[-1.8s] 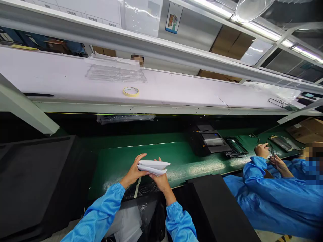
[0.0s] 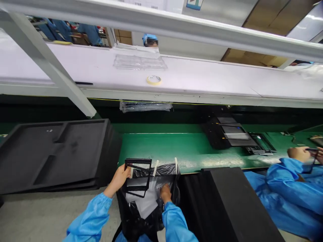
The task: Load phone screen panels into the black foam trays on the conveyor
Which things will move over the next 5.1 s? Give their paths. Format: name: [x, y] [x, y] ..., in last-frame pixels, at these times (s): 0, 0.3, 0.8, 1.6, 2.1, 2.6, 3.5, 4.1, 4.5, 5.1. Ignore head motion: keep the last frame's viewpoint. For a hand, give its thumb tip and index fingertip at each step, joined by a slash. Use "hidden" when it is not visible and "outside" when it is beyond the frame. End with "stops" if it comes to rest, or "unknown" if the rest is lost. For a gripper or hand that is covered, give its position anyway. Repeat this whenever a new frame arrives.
black plastic bezel frame: [138, 176] [144, 188] [155, 229] outside outside outside outside outside outside outside
black plastic bezel frame: [138, 175] [144, 185] [155, 226] outside outside outside outside outside outside outside
left hand: [133, 164]/[129, 170] [138, 172]/[139, 174] [144, 200]/[146, 210] outside outside outside outside outside outside outside
right hand: [156, 181]/[160, 180] [167, 184]/[159, 179] [166, 225]/[164, 210] outside outside outside outside outside outside outside

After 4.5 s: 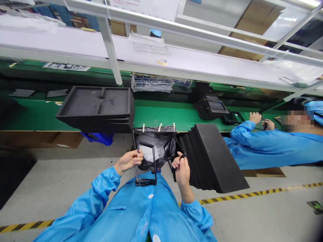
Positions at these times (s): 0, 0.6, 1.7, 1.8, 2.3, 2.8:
black plastic bezel frame: [146, 164] [152, 154] [154, 150] [153, 154] [157, 157] [201, 126]
black plastic bezel frame: [177, 165] [165, 149] [160, 149] [159, 153] [158, 158] [203, 126]
left hand: [141, 154]/[140, 152] [145, 146]/[149, 146] [147, 139]/[146, 143] [153, 144]/[149, 149] [162, 152]/[163, 156] [190, 120]/[188, 122]
right hand: [181, 158]/[177, 154] [179, 156]/[178, 158] [171, 151]/[171, 151] [165, 150]/[168, 136] [170, 156]/[172, 156] [220, 127]/[213, 133]

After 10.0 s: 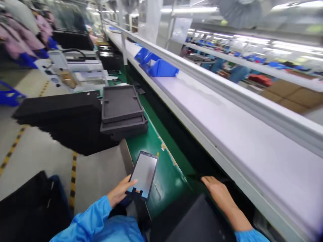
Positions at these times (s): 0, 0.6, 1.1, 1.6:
phone screen panel: [143, 175] [145, 177] outside outside
phone screen panel: [204, 179] [169, 221] outside outside
left hand: [139, 180]/[141, 177] [142, 177]/[141, 174] [151, 239]/[150, 234] outside
right hand: [204, 181]/[199, 182] [196, 210]/[198, 201] unknown

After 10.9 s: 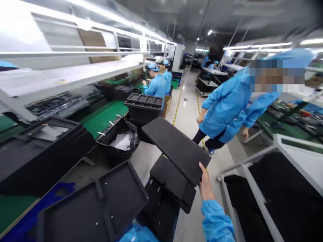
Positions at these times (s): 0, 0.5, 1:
black foam tray: [176, 148] [147, 94] [141, 92]
right hand: [198, 162]/[196, 160] [163, 98]/[163, 99] [151, 98]/[155, 98]

